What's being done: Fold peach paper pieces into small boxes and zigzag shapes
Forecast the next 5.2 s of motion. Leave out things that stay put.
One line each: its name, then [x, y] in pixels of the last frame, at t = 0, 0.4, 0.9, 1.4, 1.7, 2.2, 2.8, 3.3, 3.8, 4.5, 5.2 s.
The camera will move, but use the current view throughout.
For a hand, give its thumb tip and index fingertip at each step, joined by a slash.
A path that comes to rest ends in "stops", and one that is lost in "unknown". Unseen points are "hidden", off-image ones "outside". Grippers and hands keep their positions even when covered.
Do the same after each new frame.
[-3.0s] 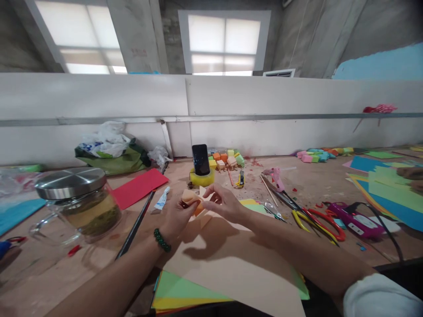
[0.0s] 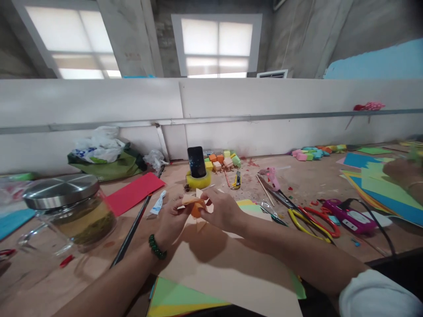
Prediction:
small peach origami box: [197, 208] [198, 211] [194, 210] [198, 211] [198, 213] [201, 211] [201, 211] [204, 202] [205, 208] [199, 204] [200, 208]
left hand: [196, 203]/[199, 203] [200, 206]/[202, 205] [192, 203]/[195, 200] [197, 211]/[202, 216] [200, 214]/[200, 223] [198, 208]/[196, 215] [194, 205]/[197, 209] [195, 201]/[203, 194] [196, 202]/[203, 195] [190, 205]/[192, 201] [193, 202]/[192, 203]
right hand: [202, 208]/[202, 203] [205, 203]/[205, 208] [203, 211]/[202, 201] [200, 208]/[200, 213] [200, 209]/[201, 204] [206, 210]/[207, 214] [206, 211]/[209, 216] [203, 197]/[203, 198] [203, 202]/[204, 203] [205, 204]/[202, 189] [206, 201]/[202, 184]

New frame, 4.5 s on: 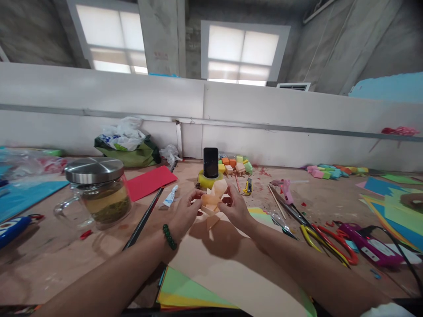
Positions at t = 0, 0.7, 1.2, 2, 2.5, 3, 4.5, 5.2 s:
left hand: [205, 201]/[207, 198] [208, 200]/[206, 200] [206, 201]/[209, 200] [206, 204]/[210, 204] [206, 205]/[215, 205] [208, 204]/[214, 205] [205, 212]/[210, 214] [206, 211]/[212, 215]
right hand: [218, 204]/[217, 189] [220, 201]/[219, 183] [215, 198]/[218, 200] [213, 202]/[219, 202] [212, 202]/[218, 203] [215, 202]/[215, 207] [215, 205]/[216, 212] [215, 206]/[212, 195]

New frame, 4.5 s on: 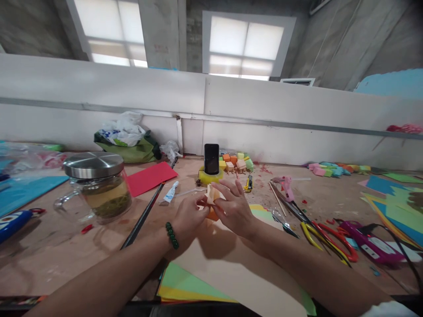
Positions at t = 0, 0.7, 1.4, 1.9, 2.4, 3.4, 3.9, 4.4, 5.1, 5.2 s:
small peach origami box: [213, 205] [214, 206] [217, 214] [212, 204] [209, 205] [212, 205] [209, 199] [212, 205] [212, 212] [212, 213]
left hand: [206, 208]/[210, 210] [206, 207]/[212, 212] [209, 211]/[213, 218] [206, 204]/[212, 206] [205, 198]/[206, 205] [209, 206]/[209, 211] [208, 194]/[208, 194] [211, 205]/[213, 207] [207, 207]/[215, 211] [210, 207]/[214, 213]
right hand: [215, 201]/[216, 208] [215, 203]/[213, 191] [210, 209]/[208, 194] [210, 207]/[212, 199] [213, 204]/[213, 205] [211, 205]/[215, 206] [216, 197]/[211, 199] [214, 206]/[216, 208] [211, 208]/[215, 209] [210, 212]/[215, 209]

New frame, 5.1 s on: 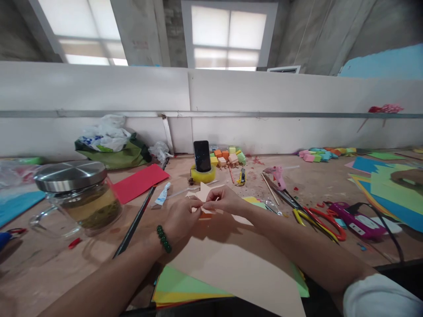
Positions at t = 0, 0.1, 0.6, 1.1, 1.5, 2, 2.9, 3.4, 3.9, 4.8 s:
left hand: [200, 206]/[208, 209] [202, 206]/[207, 211] [198, 186]/[209, 194] [206, 196]/[210, 188] [209, 223]/[214, 187] unknown
right hand: [203, 206]/[208, 207] [202, 211]/[207, 207] [205, 204]/[208, 205] [210, 203]/[207, 208] [211, 200]/[209, 206] [211, 200]/[211, 207] [210, 198]/[211, 205] [211, 185]/[215, 203] [208, 199]/[216, 208] [211, 202]/[206, 204]

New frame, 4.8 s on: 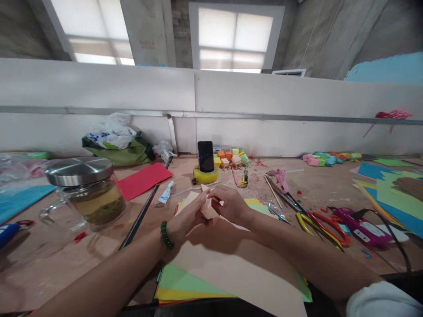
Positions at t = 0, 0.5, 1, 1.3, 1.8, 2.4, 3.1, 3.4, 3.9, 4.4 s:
small peach origami box: [210, 210] [211, 209] [211, 208] [211, 208] [211, 208] [262, 203] stops
peach paper square: hidden hidden hidden hidden hidden [214, 207] [222, 218] [219, 235] [226, 250] [219, 244]
left hand: [212, 197]/[220, 192] [213, 199]/[219, 193] [215, 199]/[220, 194] [215, 200]/[220, 193] [212, 197]/[217, 193] [213, 228]/[217, 215] [195, 227]/[204, 231] [188, 249]/[197, 261] [210, 254]/[216, 258] [200, 240]/[203, 211]
right hand: [214, 202]/[209, 204] [217, 203]/[207, 205] [217, 203]/[207, 206] [216, 204]/[211, 208] [216, 199]/[214, 207] [267, 197]/[262, 200] [245, 236]/[237, 229] [242, 244]/[236, 248] [240, 252]/[244, 259] [237, 294]/[231, 260]

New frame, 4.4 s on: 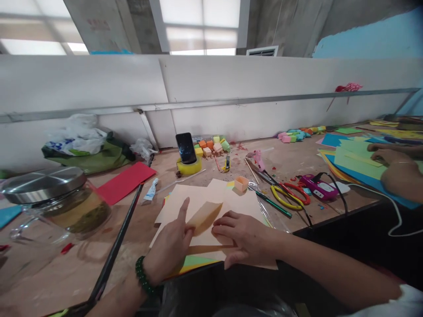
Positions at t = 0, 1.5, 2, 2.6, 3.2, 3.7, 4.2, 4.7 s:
peach paper square: [206, 226] [214, 217] [216, 226] [212, 214] [197, 202] [199, 206] stops
left hand: [188, 227]/[187, 201] [203, 218]/[200, 215] [213, 220]/[207, 204] [207, 208]/[208, 205] [196, 190]/[196, 193] [199, 192]/[200, 196] stops
right hand: [221, 260]/[215, 236] [229, 216]/[234, 221] [233, 218]/[233, 222] [229, 209]/[225, 202] [197, 191]/[214, 194] [199, 195]/[213, 198] [200, 196]/[210, 201] [199, 196]/[207, 202]

